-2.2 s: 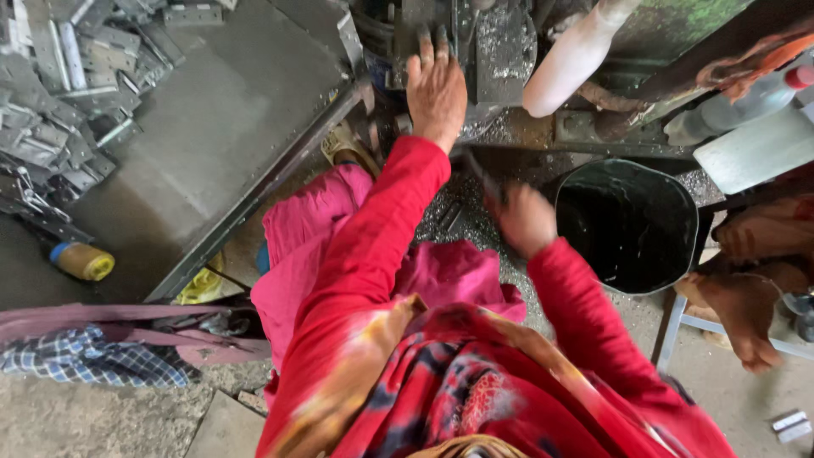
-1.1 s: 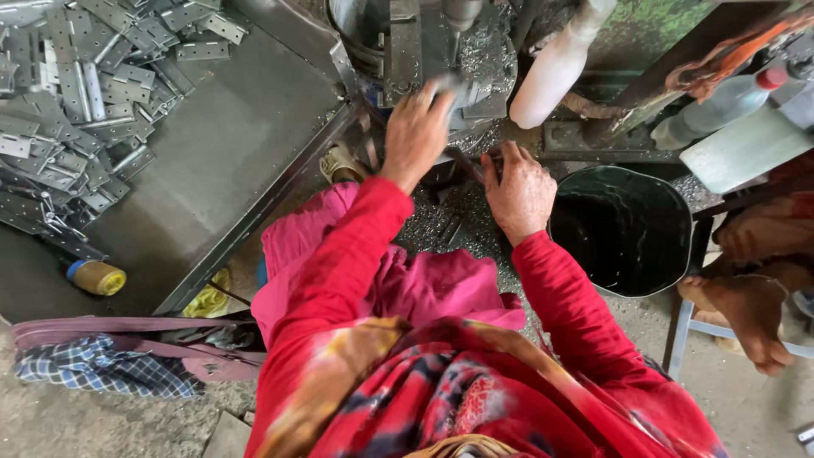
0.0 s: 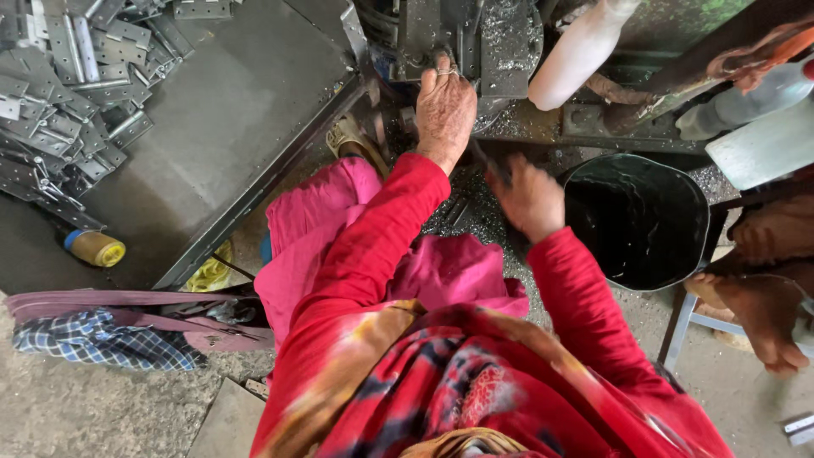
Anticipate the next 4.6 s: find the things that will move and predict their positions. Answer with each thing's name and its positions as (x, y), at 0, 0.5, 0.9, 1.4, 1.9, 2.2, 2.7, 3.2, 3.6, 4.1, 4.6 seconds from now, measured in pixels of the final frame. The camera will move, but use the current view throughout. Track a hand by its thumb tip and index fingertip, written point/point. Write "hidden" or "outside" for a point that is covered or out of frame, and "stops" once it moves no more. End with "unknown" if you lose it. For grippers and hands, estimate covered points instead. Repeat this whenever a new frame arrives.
bent metal drill press lever: (482, 155) (480, 176) (480, 178) (478, 181) (475, 177) (474, 171) (481, 168) (481, 179) (492, 178) (488, 184) (484, 176)
steel hinge: (455, 53) (455, 42) (451, 33) (449, 16) hidden hidden hidden hidden hidden hidden hidden
pile of steel hinges: (76, 83) (76, 83) (76, 83) (76, 83) (76, 83) (76, 83) (76, 83) (4, 141) (17, 134) (43, 157) (101, 119)
left hand: (455, 99)/(450, 97) (451, 82)/(448, 80) (443, 74)/(441, 80) (449, 64)/(449, 62) (426, 60)/(423, 60) (267, 56)/(258, 56) (260, 50)/(244, 45) (166, 65)/(125, 58) (200, 98)/(194, 91) (151, 80)/(78, 86) (204, 141)/(201, 125)
right hand: (492, 186)/(514, 180) (483, 195)/(504, 196) (487, 202)/(507, 199) (484, 204)/(503, 202) (500, 177)/(509, 175) (505, 179)/(518, 187) (518, 182)/(526, 188) (513, 194)/(522, 200) (523, 200)/(531, 207) (516, 202)/(528, 205) (506, 195)/(525, 194)

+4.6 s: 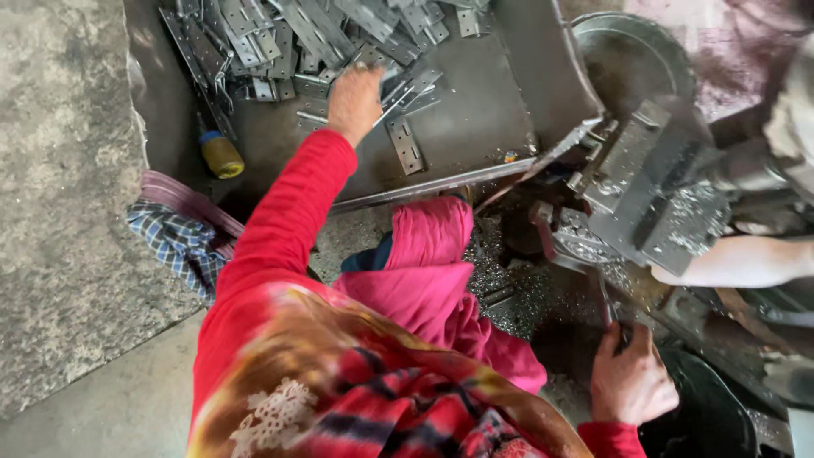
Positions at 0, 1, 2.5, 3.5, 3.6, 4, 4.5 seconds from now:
bent metal drill press lever: (602, 293) hidden (615, 285) (572, 307) (585, 299) (625, 300) (612, 300)
steel hinge: (379, 70) (657, 305) (678, 182) (658, 170) (668, 162) (624, 241) (638, 226)
left hand: (369, 92)/(377, 77) (647, 308)/(638, 277) (643, 218)/(637, 213) (645, 195)/(653, 175) (644, 197)/(651, 177) (602, 251)/(611, 251) (621, 247)/(611, 230)
right hand: (614, 324)/(631, 334) (646, 330)/(658, 307) (597, 316)/(603, 331) (570, 325)/(580, 335) (567, 326)/(580, 334) (642, 309)/(657, 312) (610, 314)/(634, 311)

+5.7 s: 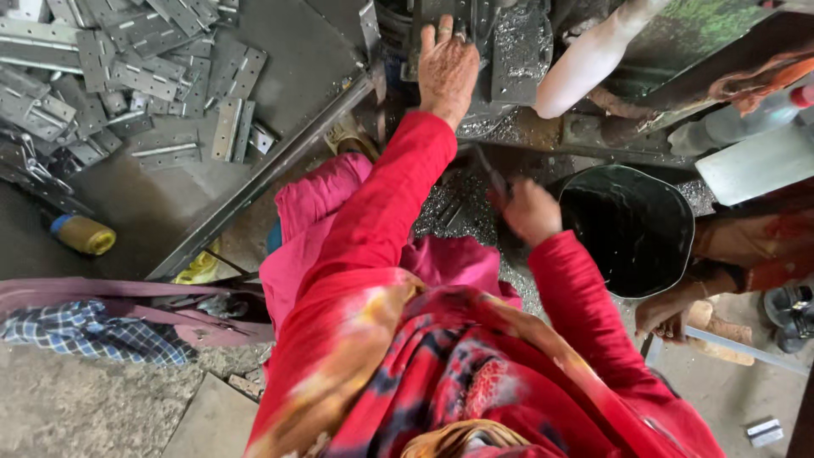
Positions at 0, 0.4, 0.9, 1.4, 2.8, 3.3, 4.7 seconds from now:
steel hinge: (232, 130) (232, 130) (232, 130) (225, 98) (469, 77) (474, 62) (469, 32)
left hand: (462, 64)/(458, 61) (464, 70)/(461, 50) (376, 96)/(374, 92) (256, 99)/(256, 93) (487, 101)/(464, 72) (470, 97)/(458, 71) (470, 64)/(466, 41)
right hand: (490, 202)/(513, 208) (491, 196)/(516, 195) (500, 174)/(519, 158) (491, 155)/(515, 148) (494, 170)/(521, 148) (497, 196)/(512, 196) (496, 193)/(518, 191)

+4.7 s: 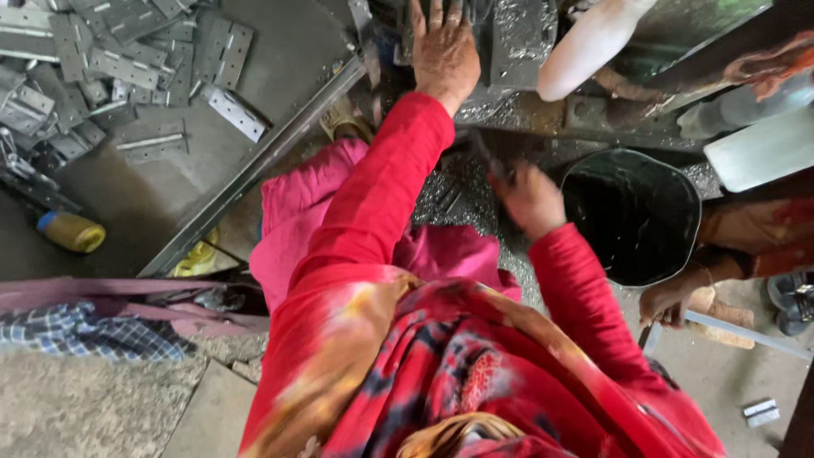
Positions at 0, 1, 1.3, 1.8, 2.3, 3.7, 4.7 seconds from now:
bent metal drill press lever: (486, 154) (490, 154) (484, 134) (485, 167) (487, 153) (482, 158) (486, 144)
steel hinge: (463, 13) (469, 58) (475, 41) (464, 42) (461, 15) hidden hidden
steel hinge: (228, 55) (228, 55) (228, 55) (228, 55) (228, 55) (239, 61) (470, 68)
left hand: (464, 48)/(460, 23) (464, 76)/(461, 55) (457, 81)/(454, 71) (467, 71)/(460, 44) (457, 51)/(451, 46) (241, 72)/(241, 72) (466, 105)/(465, 83)
right hand: (491, 183)/(514, 181) (512, 139)/(534, 129) (501, 136)/(527, 128) (489, 185)/(508, 188) (486, 185)/(510, 189) (499, 148)/(524, 139) (493, 147)/(521, 129)

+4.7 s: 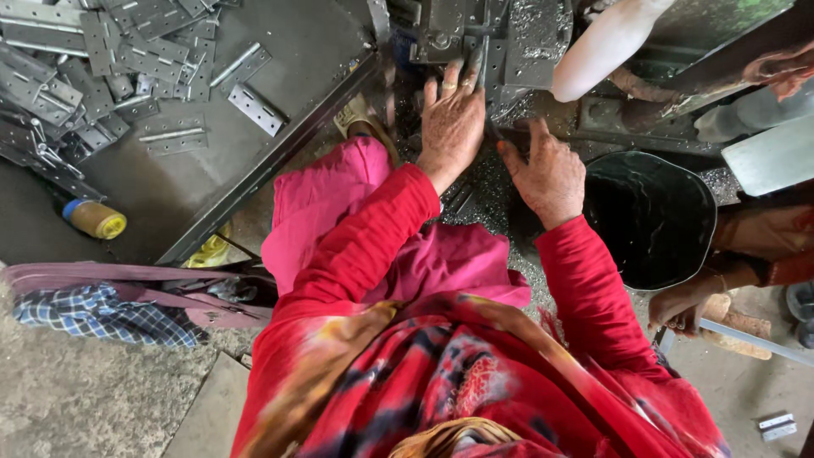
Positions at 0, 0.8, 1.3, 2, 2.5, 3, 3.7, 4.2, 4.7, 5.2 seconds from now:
bent metal drill press lever: (496, 137) (500, 131) (498, 164) (499, 154) (502, 152) (502, 149) (498, 141) (489, 168) (494, 162) (486, 168)
steel hinge: (483, 61) (489, 44) (487, 24) (483, 17) (485, 10) (475, 78) (485, 60) (484, 25) (480, 21) (480, 19)
left hand: (478, 98)/(478, 77) (484, 91)/(495, 59) (473, 70)/(473, 59) (472, 61)/(472, 56) (478, 44)/(475, 18) (454, 111)/(465, 80) (462, 90)/(463, 66) (480, 69)/(469, 49) (479, 55)/(476, 29) (477, 56)/(478, 26)
right hand: (503, 141)/(532, 124) (504, 141)/(533, 123) (492, 189)/(516, 189) (495, 186)/(520, 185) (500, 182)/(527, 183) (518, 138)/(550, 121) (514, 137)/(541, 128) (485, 191)/(507, 196) (493, 189)/(514, 194) (487, 189)/(506, 196)

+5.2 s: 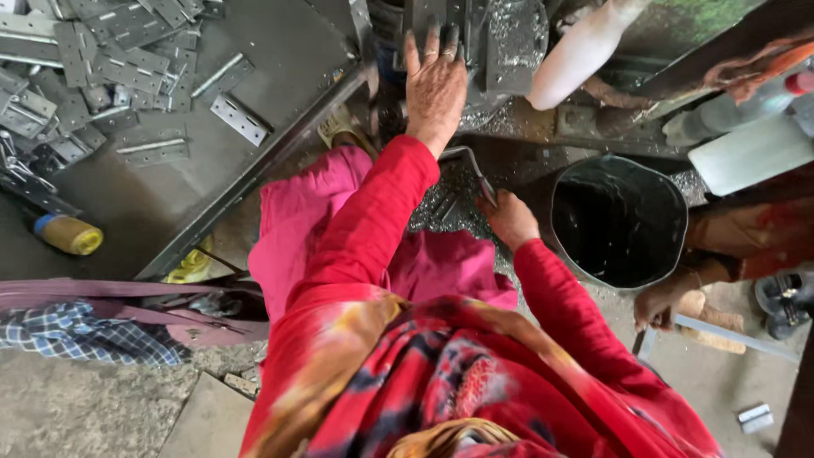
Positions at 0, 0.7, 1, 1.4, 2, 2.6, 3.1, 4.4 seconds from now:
bent metal drill press lever: (478, 174) (481, 180) (488, 169) (484, 149) (491, 152) (511, 177) (528, 197) (499, 153)
steel hinge: (240, 120) (240, 120) (240, 120) (216, 105) (260, 83) (554, 140) (535, 134) (483, 45)
left hand: (464, 66)/(464, 37) (464, 42)/(459, 8) (413, 89)/(415, 66) (249, 98)/(214, 81) (258, 67)/(239, 46) (543, 140)/(543, 120) (505, 109)/(499, 90) (486, 77)/(474, 61)
right hand: (480, 196)/(499, 201) (480, 196)/(503, 198) (491, 185)/(513, 164) (503, 148)/(524, 132) (502, 153)/(527, 140) (525, 165)/(544, 125) (542, 154)/(557, 117) (497, 191)/(519, 193)

